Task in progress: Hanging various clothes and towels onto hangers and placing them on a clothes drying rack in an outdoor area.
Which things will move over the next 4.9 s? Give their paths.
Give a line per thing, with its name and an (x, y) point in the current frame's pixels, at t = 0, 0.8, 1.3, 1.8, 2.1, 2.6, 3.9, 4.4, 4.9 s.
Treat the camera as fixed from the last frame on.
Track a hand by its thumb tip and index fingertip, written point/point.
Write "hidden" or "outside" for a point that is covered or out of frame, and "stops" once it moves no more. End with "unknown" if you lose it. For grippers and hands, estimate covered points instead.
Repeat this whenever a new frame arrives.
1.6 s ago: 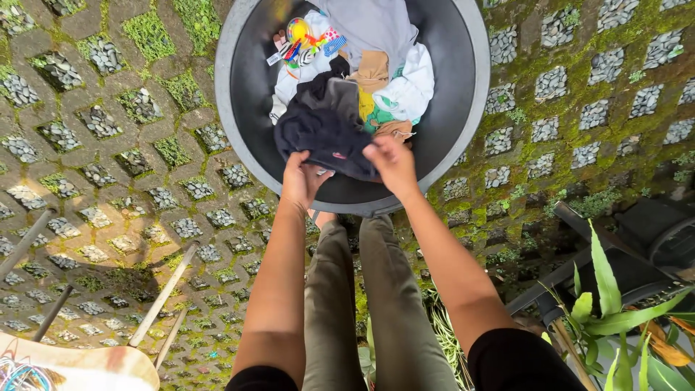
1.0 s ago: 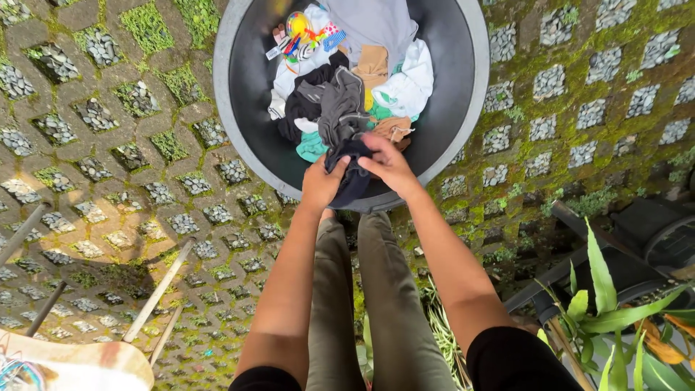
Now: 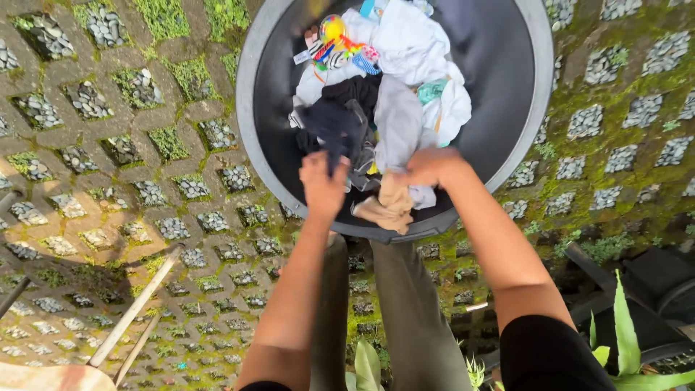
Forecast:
dark navy garment: (329, 130) (367, 138) (369, 152) (344, 165) (327, 173) (327, 173) hidden hidden hidden
light gray garment: (399, 125) (438, 97) (438, 97) (438, 97) (438, 97) hidden hidden hidden hidden
tan cloth: (388, 203) (397, 169) (397, 169) (397, 169) (397, 169) (397, 169) hidden hidden hidden
white printed T-shirt: (413, 46) (405, 46) (426, 147) hidden hidden hidden hidden hidden outside
left hand: (343, 161)/(330, 154) (377, 189)/(369, 160) (390, 186)/(371, 148) outside/(558, 345) unknown
right hand: (392, 180)/(419, 180) (385, 77)/(405, 86) (465, 179)/(454, 181) unknown

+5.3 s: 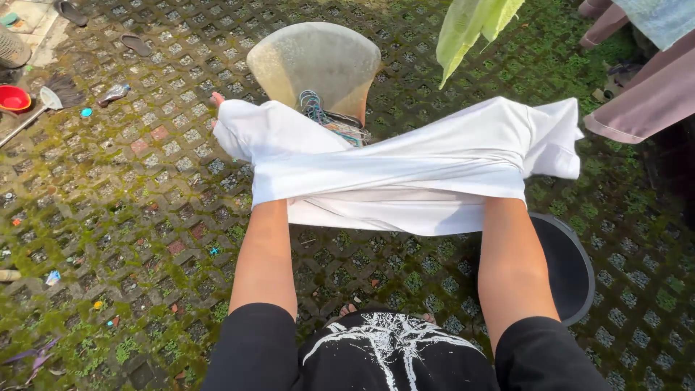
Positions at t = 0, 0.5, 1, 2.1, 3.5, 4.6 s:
white printed T-shirt: (393, 163) (317, 220) (276, 148) (239, 104) (196, 91) (144, 66)
metal wire hanger: hidden hidden hidden hidden (232, 34) outside
left hand: (380, 174)/(383, 171) (241, 185)/(260, 181) (169, 151)/(202, 141) (237, 105)/(238, 100) (158, 36)/(171, 33) outside
right hand: (409, 148)/(417, 139) (367, 160)/(366, 160) (334, 96)/(325, 94) (325, 157)/(334, 143) (230, 42)/(229, 45) (245, 47)/(227, 56)

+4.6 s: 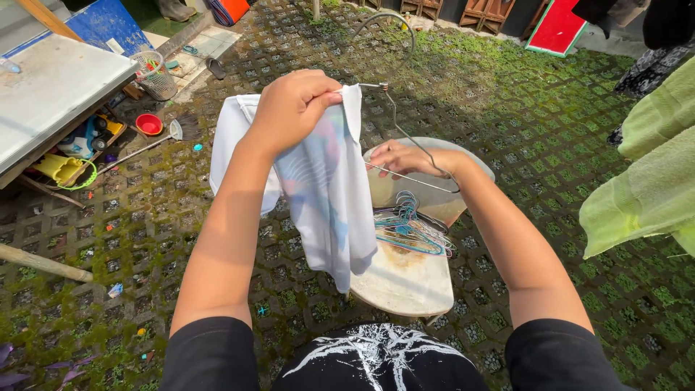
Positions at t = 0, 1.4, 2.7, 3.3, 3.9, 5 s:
white printed T-shirt: (315, 185) (332, 170) (344, 183) (358, 173) (355, 150) outside
metal wire hanger: (391, 125) (331, 92) (343, 74) (357, 59) outside hidden
left hand: (336, 98)/(337, 93) (275, 95)/(277, 90) (267, 91)/(268, 88) (273, 83)/(269, 83) (267, 7)/(266, 5) outside
right hand: (391, 168)/(368, 168) (405, 145)/(418, 118) (404, 110)/(407, 108) (430, 84)/(432, 73) (458, 47)/(459, 47) unknown

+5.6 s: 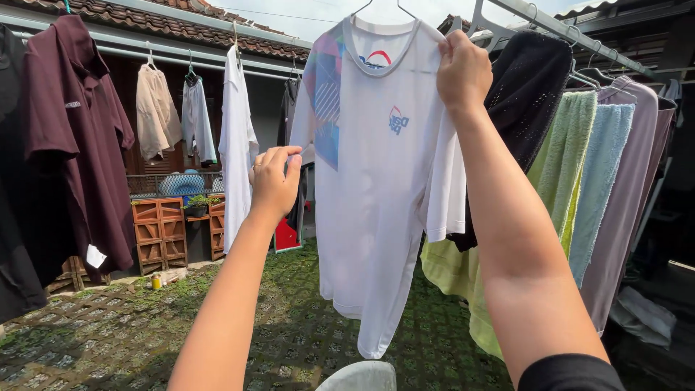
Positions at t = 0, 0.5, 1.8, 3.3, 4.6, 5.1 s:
left hand: (298, 160)/(299, 153) (404, 171)/(407, 152) outside outside outside (690, 211)/(690, 206)
right hand: (444, 40)/(447, 44) (494, 98)/(520, 82) outside outside outside outside

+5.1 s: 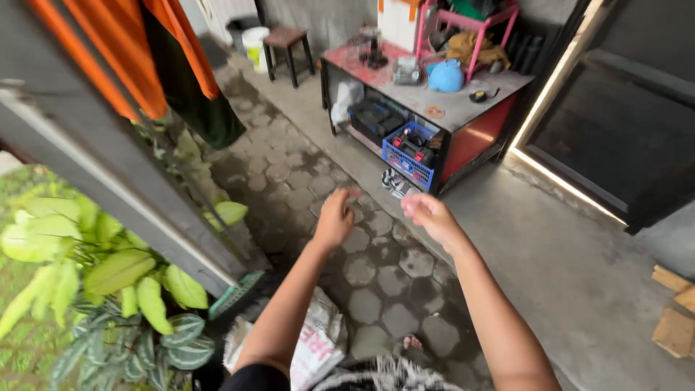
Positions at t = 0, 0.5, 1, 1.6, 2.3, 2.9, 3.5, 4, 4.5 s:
left hand: (347, 214)/(356, 196) (333, 132)/(335, 121) (279, 65)/(279, 56) outside outside outside outside outside outside
right hand: (410, 210)/(405, 204) (375, 127)/(370, 127) (320, 66)/(316, 68) outside outside outside outside unknown

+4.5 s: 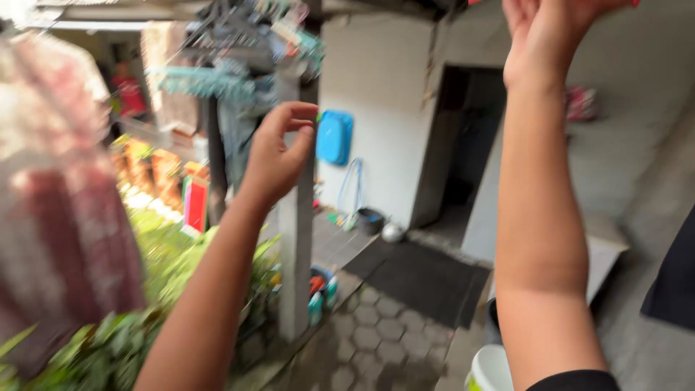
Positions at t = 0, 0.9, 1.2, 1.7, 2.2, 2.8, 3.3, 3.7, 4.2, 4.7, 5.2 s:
red multi-arm round hanger: (554, 2) outside outside hidden hidden hidden hidden hidden hidden hidden hidden
left hand: (307, 132)/(312, 114) outside outside unknown
right hand: outside outside/(218, 362) outside unknown

